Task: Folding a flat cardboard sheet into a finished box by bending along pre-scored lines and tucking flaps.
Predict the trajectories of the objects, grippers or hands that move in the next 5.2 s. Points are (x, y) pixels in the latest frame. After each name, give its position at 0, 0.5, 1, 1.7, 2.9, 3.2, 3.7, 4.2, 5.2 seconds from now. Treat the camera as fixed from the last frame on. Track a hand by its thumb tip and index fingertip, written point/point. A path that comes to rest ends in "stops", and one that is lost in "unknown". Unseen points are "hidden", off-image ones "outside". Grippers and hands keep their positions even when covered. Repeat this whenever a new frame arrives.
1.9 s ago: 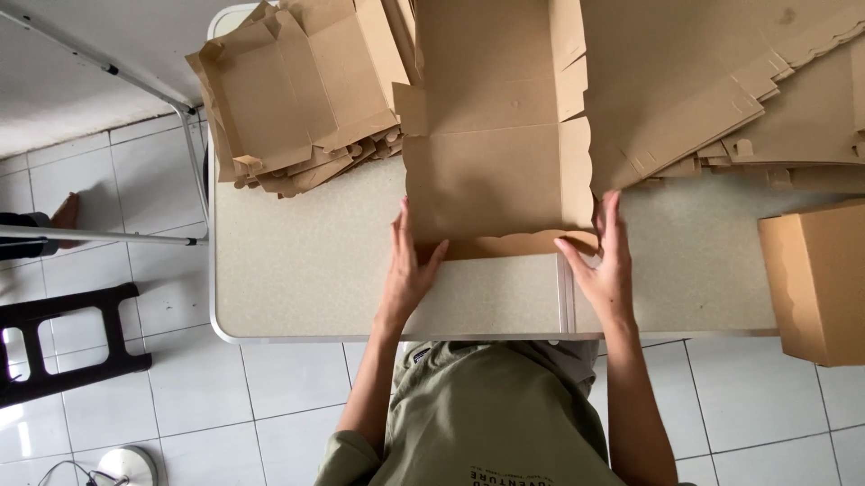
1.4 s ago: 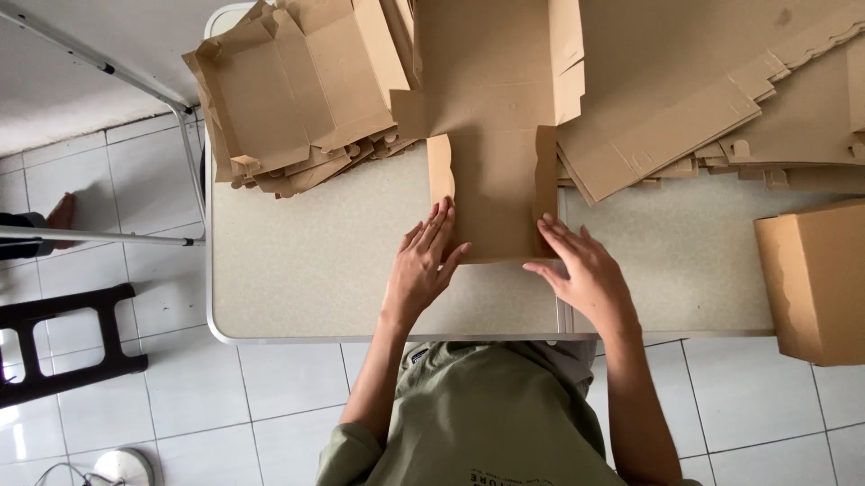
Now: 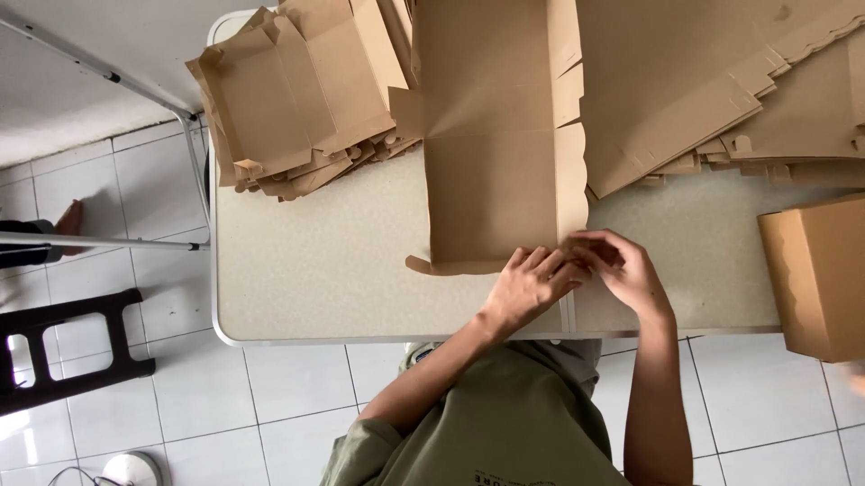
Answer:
left hand: (576, 282)/(569, 275) (572, 277)/(558, 291) (545, 259)/(546, 262) (543, 256)/(547, 245) (537, 252)/(548, 250) (535, 249)/(546, 249) (548, 254)/(547, 255) (550, 257)/(541, 254) (557, 256)/(547, 254)
right hand: (577, 254)/(571, 238) (576, 252)/(581, 218) (564, 258)/(568, 226) (547, 259)/(564, 220) (549, 259)/(561, 253) (551, 259)/(562, 253) (554, 262)/(568, 256) (556, 263)/(567, 256) (564, 257)/(574, 249)

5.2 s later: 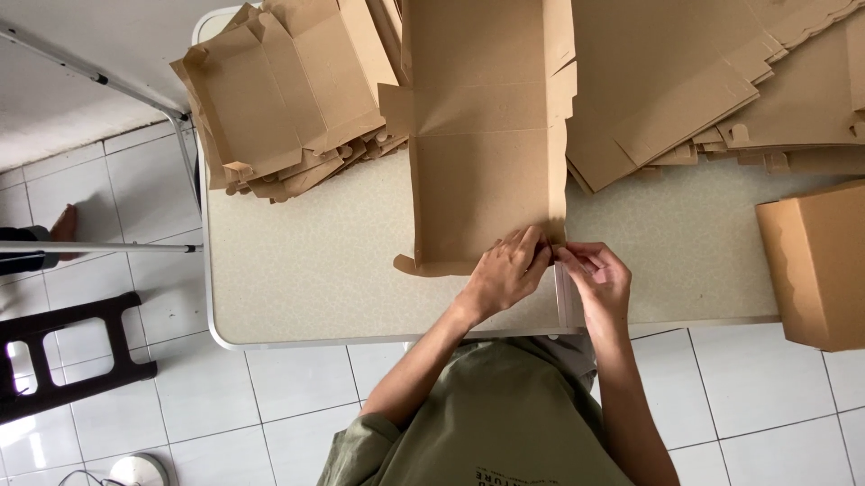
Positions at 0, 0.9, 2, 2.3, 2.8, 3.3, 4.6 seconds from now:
brown cardboard box with hinged lid: (484, 112) (483, 113) (488, 115) (488, 117) (491, 117) (493, 118) (530, 131)
left hand: (550, 253)/(540, 251) (547, 258)/(540, 259) (551, 257)/(547, 259) (548, 260)/(549, 259) (547, 257)/(549, 254) (511, 251)/(503, 251) (486, 270)/(480, 281)
right hand: (557, 254)/(567, 245) (550, 267)/(557, 229) (559, 261)/(567, 261) (562, 261)/(568, 266) (562, 257)/(577, 240) (566, 257)/(578, 277) (619, 249)/(647, 284)

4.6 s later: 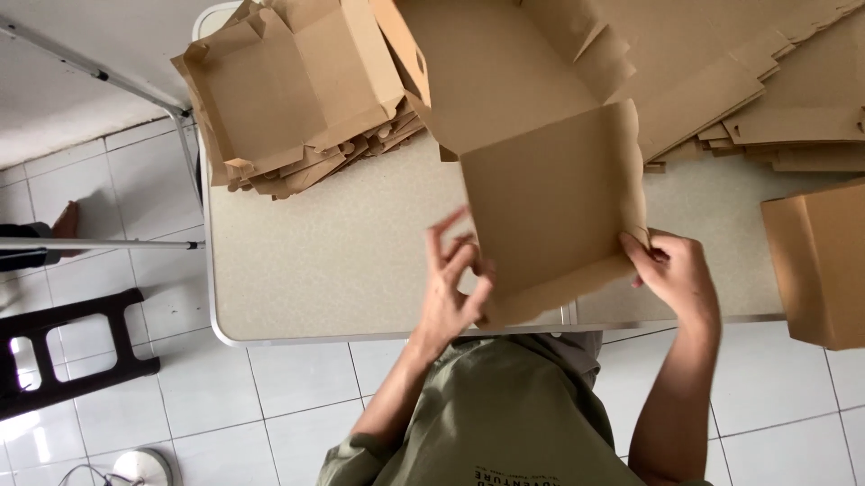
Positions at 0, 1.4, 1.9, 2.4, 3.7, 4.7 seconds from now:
brown cardboard box with hinged lid: (535, 124) (530, 171) (394, 140) (418, 146) (420, 159) (416, 169)
left hand: (491, 265)/(484, 276) (459, 226)/(454, 202) (397, 217)/(398, 219) (473, 246)/(491, 273) (529, 246)/(544, 235) (524, 253)/(542, 250)
right hand: (624, 245)/(651, 280) (615, 222)/(636, 176) (610, 207)/(648, 208) (569, 241)/(582, 210) (589, 210)/(599, 207) (575, 215)/(600, 190)

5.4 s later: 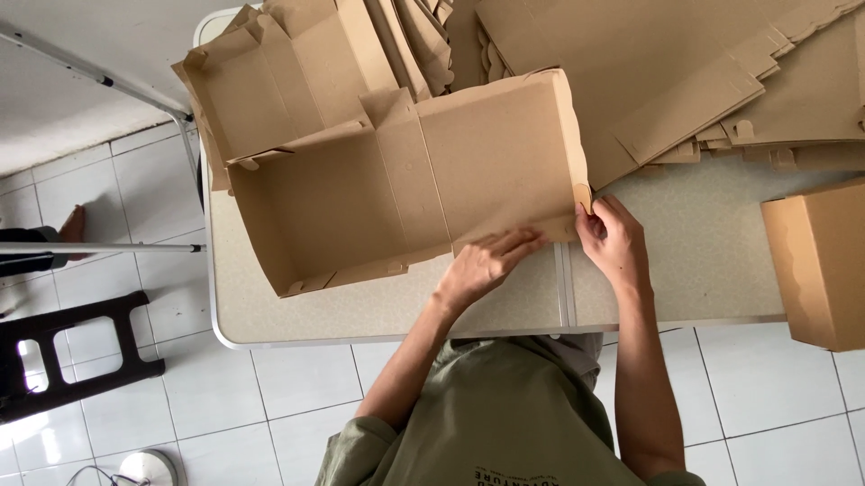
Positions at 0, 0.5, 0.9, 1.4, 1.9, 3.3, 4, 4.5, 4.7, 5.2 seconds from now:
brown cardboard box with hinged lid: (414, 185) (419, 193) (418, 195) (416, 194) (414, 196) (408, 202) (408, 204) (411, 206) stops
left hand: (522, 249)/(545, 241) (546, 238)/(540, 219) (582, 216)/(584, 210) (574, 217)/(574, 214) (567, 221)/(574, 216) (562, 240)/(559, 227) (561, 240)/(560, 231) (561, 241)/(564, 235) stops
right hand: (578, 209)/(591, 230) (582, 217)/(588, 221) (580, 223)/(579, 230) (582, 226)/(580, 230) (582, 225)/(580, 232) (584, 242)/(572, 236) (582, 233)/(586, 229) (582, 238)/(591, 232) stops

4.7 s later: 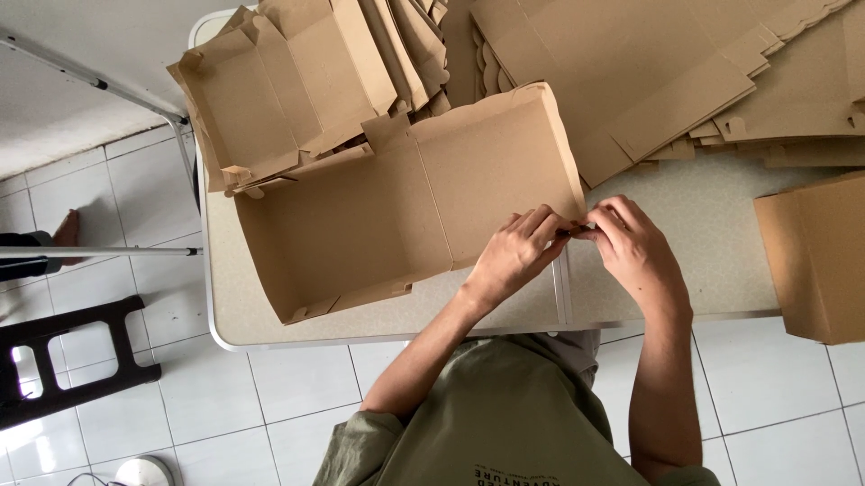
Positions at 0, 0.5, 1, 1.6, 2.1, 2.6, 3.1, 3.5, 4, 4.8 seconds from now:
brown cardboard box with hinged lid: (411, 204) (414, 205) (414, 206) (415, 206) (420, 207) (444, 197) (477, 206) (528, 174) (513, 183) (527, 172)
left hand: (559, 238)/(562, 233) (563, 238)/(566, 235) (563, 232)/(563, 235) (558, 251)/(560, 229) (482, 268)/(476, 265) (476, 266)/(470, 266) (544, 250)/(550, 248) (475, 219)/(457, 171) (421, 193)/(419, 192) (468, 212)/(461, 180)
right hand: (582, 235)/(591, 228) (586, 232)/(596, 230) (585, 230)/(592, 233) (590, 227)/(587, 226) (587, 230)/(590, 234) (648, 215)/(636, 218) (600, 203)/(689, 185) (676, 172)/(729, 152) (577, 201)/(618, 167) (608, 170)/(607, 144)

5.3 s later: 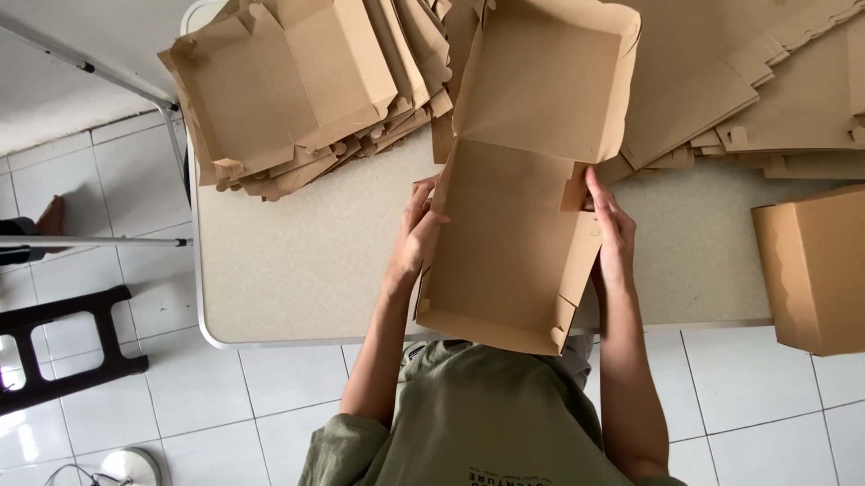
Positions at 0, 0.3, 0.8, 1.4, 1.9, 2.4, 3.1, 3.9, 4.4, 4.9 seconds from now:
brown cardboard box with hinged lid: (522, 173) (520, 174) (521, 177) (528, 175) (526, 176) (524, 190) (524, 207) (513, 210) (513, 203) (507, 153)
left hand: (446, 220)/(450, 179) (444, 217)/(450, 171) (434, 214)/(448, 177) (442, 195)/(454, 147) (439, 191)/(441, 155) (443, 197)/(459, 188) (468, 190)/(459, 195) (441, 240)/(449, 216) (457, 207)/(444, 183) (422, 156)/(430, 140)
right hand: (602, 199)/(591, 170) (577, 209)/(597, 162) (597, 202)/(601, 168) (624, 201)/(615, 174) (614, 207)/(620, 191) (608, 204)/(614, 184) (580, 194)/(591, 198) (575, 249)/(597, 183) (566, 220)/(576, 213) (596, 140)/(620, 115)

